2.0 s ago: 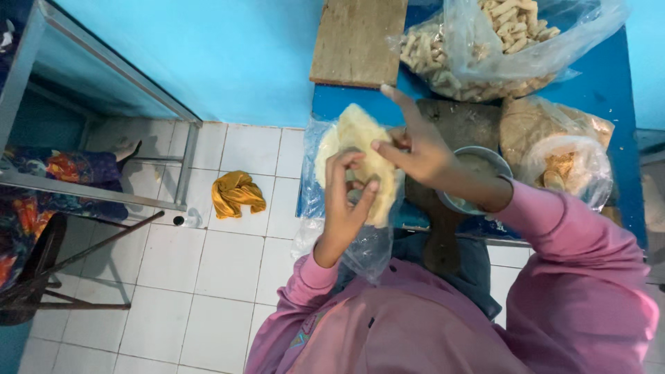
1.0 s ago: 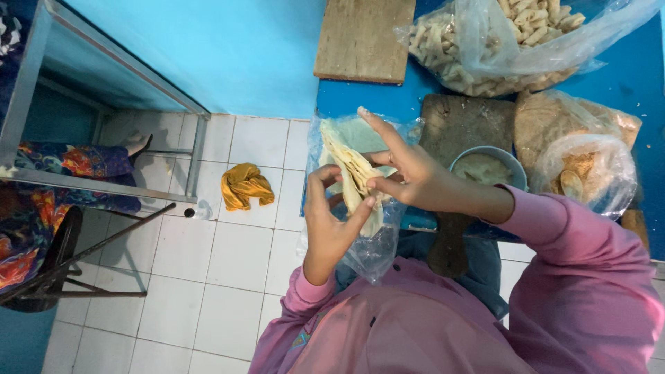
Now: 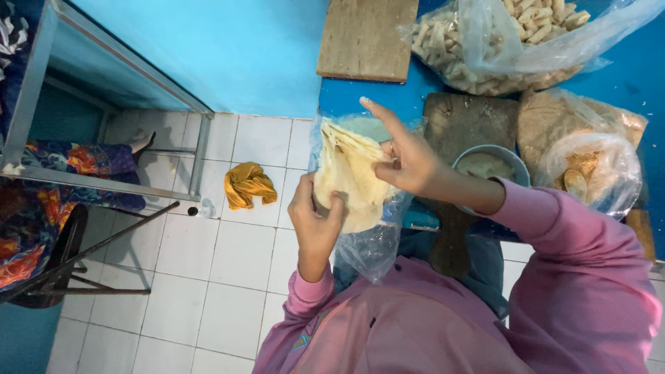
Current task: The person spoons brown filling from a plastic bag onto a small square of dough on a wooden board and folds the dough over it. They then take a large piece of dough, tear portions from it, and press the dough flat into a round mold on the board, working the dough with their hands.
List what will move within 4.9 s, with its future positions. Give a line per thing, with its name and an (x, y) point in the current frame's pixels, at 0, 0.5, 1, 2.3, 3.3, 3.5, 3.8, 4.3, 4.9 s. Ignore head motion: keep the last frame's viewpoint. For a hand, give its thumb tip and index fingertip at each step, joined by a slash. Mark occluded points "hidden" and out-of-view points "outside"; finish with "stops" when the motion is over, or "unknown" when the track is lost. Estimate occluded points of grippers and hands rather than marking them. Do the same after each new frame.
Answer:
stack of round dough wrappers: (351, 175) (353, 172) (341, 168) (402, 216) (566, 184) (574, 193) (592, 214) (589, 215) (604, 221)
clear plastic bag of dough wrappers: (363, 195) (363, 195) (363, 195) (363, 195) (374, 168) (367, 156) (368, 157) (362, 156) (354, 166)
left hand: (336, 191)/(326, 178) (339, 185)/(332, 186) (299, 192)/(297, 181) (372, 224)/(372, 213) (333, 167)/(332, 162) (347, 119)/(342, 105) (345, 150)/(353, 141) (401, 166)/(385, 125) (391, 119)/(369, 96)
right hand: (378, 169)/(366, 98) (381, 164)/(374, 97) (405, 142)/(402, 78) (420, 220)/(411, 134) (599, 189)/(651, 120) (620, 205)/(662, 140) (638, 230)/outside (633, 232)/(664, 184) (645, 243)/outside

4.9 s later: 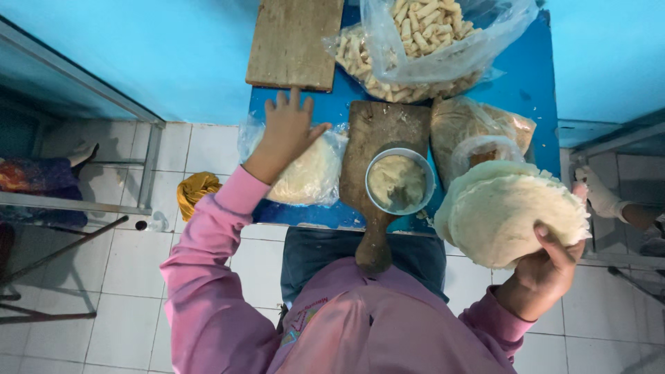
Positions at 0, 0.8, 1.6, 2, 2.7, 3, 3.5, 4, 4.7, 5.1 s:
stack of round dough wrappers: (512, 213) (516, 218) (435, 167) (364, 166) (373, 168) (370, 171) (358, 181) (336, 188) (293, 207) (338, 198)
round bowl of pale paste: (400, 181) (347, 173) (279, 147) stops
small thin dough wrapper: hidden hidden hidden hidden hidden hidden (383, 180) (396, 174) (380, 149) (387, 146)
left hand: (329, 125)/(307, 104) (309, 158)/(307, 156) (326, 186)/(359, 176) (331, 176)/(353, 163) (358, 193)/(366, 175) (354, 191)/(364, 176) (338, 183)/(340, 166) (317, 199)/(315, 180) (266, 222)/(260, 198) (319, 207)/(318, 187)
right hand: (541, 230)/(574, 189) (546, 238)/(576, 199) (439, 188)/(516, 174) (364, 230)/(382, 188) (368, 196)/(387, 175) (362, 205)/(388, 169) (390, 182)/(419, 149) (413, 179)/(439, 140) (393, 183)/(379, 164) (386, 213)/(399, 180)

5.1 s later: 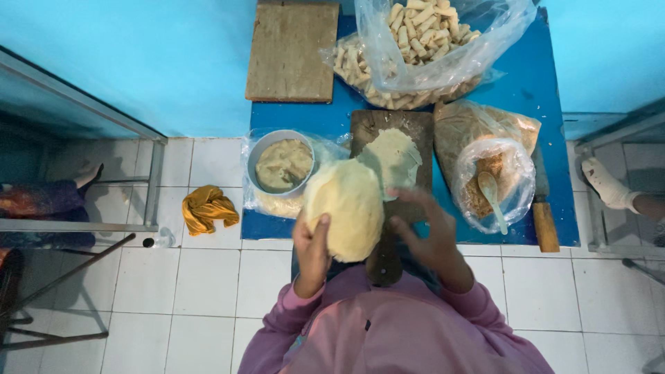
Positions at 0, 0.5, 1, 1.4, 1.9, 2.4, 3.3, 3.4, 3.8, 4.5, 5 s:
stack of round dough wrappers: (344, 208) (373, 194) (370, 195) (371, 198) (339, 204) (271, 229) (284, 226) (286, 225) (287, 224) stops
thin round dough wrapper: hidden hidden hidden hidden (401, 199) (458, 180) (387, 175) (388, 175) (392, 164) (393, 168) (390, 176)
left hand: (325, 217)/(323, 198) (352, 217)/(361, 201) (365, 220)/(362, 203) (370, 219)/(360, 217) (334, 217)/(318, 194) (249, 244)/(239, 218) (265, 237)/(253, 212) (266, 236)/(253, 211) (269, 234)/(256, 211) (271, 235)/(260, 212) (272, 236)/(262, 211)
right hand: (393, 220)/(404, 187) (368, 234)/(391, 200) (381, 219)/(398, 189) (374, 232)/(403, 180) (411, 210)/(440, 174) (465, 183)/(504, 145) (412, 148)/(410, 117) (411, 144)/(413, 111) (417, 133)/(422, 108) (427, 150)/(430, 128) (406, 159)/(405, 118)

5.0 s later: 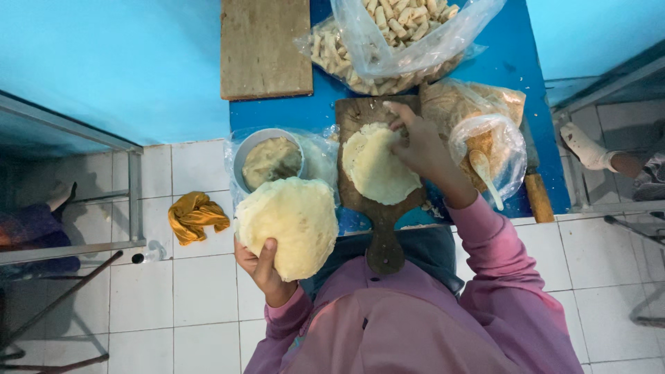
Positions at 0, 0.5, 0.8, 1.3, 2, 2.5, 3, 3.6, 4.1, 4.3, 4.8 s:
stack of round dough wrappers: (288, 226) (288, 227) (293, 226) (312, 225) (331, 214) (365, 189) (366, 191) (363, 195) (358, 193) (338, 195) (272, 233)
thin round dough wrapper: hidden hidden hidden hidden hidden hidden hidden hidden (380, 194) (384, 185) (447, 202)
left hand: (269, 239)/(255, 214) (271, 238)/(255, 214) (276, 238)/(261, 212) (295, 236)/(280, 207) (319, 222)/(304, 200) (350, 215)/(353, 194) (368, 214)/(357, 199) (362, 208)/(352, 204) (350, 197)/(343, 203) (332, 205)/(327, 200) (246, 247)/(233, 217)
right hand: (395, 144)/(390, 102) (407, 139)/(402, 98) (415, 139)/(402, 106) (404, 137)/(405, 101) (390, 193)/(397, 167) (375, 228)/(388, 199) (373, 211)/(383, 196) (378, 216)/(398, 173) (382, 197)/(399, 161) (408, 188)/(426, 155) (464, 190)/(494, 155)

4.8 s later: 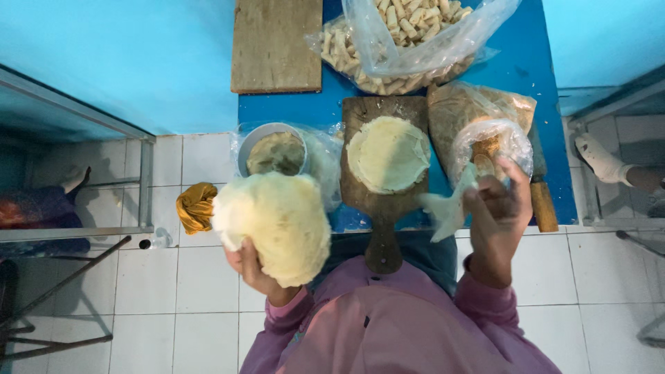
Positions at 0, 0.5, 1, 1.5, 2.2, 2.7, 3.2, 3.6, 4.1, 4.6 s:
stack of round dough wrappers: (273, 226) (285, 226) (298, 222) (367, 204) (348, 204) (340, 213) (285, 218) (294, 218) (325, 215) (328, 206)
thin round dough wrapper: (449, 206) (389, 150) (389, 154) (389, 152) (389, 152) (389, 152) (389, 152) hidden hidden hidden
thin round dough wrapper: hidden hidden hidden hidden (394, 188) (397, 192) (453, 128) (390, 152) stops
left hand: (246, 238)/(235, 208) (262, 238)/(248, 210) (278, 233)/(266, 206) (354, 210)/(356, 208) (334, 209)/(330, 213) (324, 218)/(318, 222) (266, 228)/(255, 209) (274, 228)/(267, 215) (306, 220)/(303, 220) (312, 212)/(310, 211)
right hand: (467, 194)/(499, 161) (402, 182)/(378, 156) (399, 199)/(382, 181) (361, 237)/(385, 197) (414, 200)/(417, 164) (399, 197)/(416, 153) (460, 139)/(506, 113) (392, 186)/(373, 157) (373, 194)/(372, 160) (363, 172)/(362, 134)

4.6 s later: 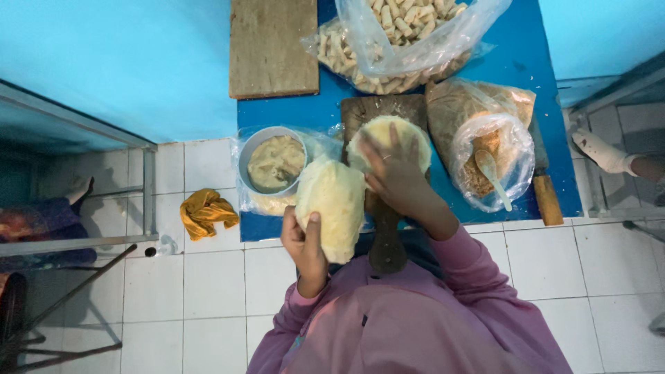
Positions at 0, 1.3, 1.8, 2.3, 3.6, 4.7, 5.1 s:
stack of round dough wrappers: (330, 208) (364, 193) (336, 201) (295, 222) (334, 212) (373, 203) (364, 208)
thin round dough wrapper: hidden hidden (383, 177) (496, 108) (389, 155) stops
left hand: (315, 214)/(312, 213) (357, 219)/(349, 207) (324, 210)/(313, 216) (276, 237)/(267, 222) (316, 224)/(304, 226) (360, 228)/(357, 219) (344, 219)/(342, 221)
right hand: (365, 172)/(362, 135) (373, 213)/(386, 171) (417, 186)/(433, 153) (465, 139)/(476, 121) (423, 160)/(432, 154) (368, 227)/(383, 199) (385, 217)/(398, 184)

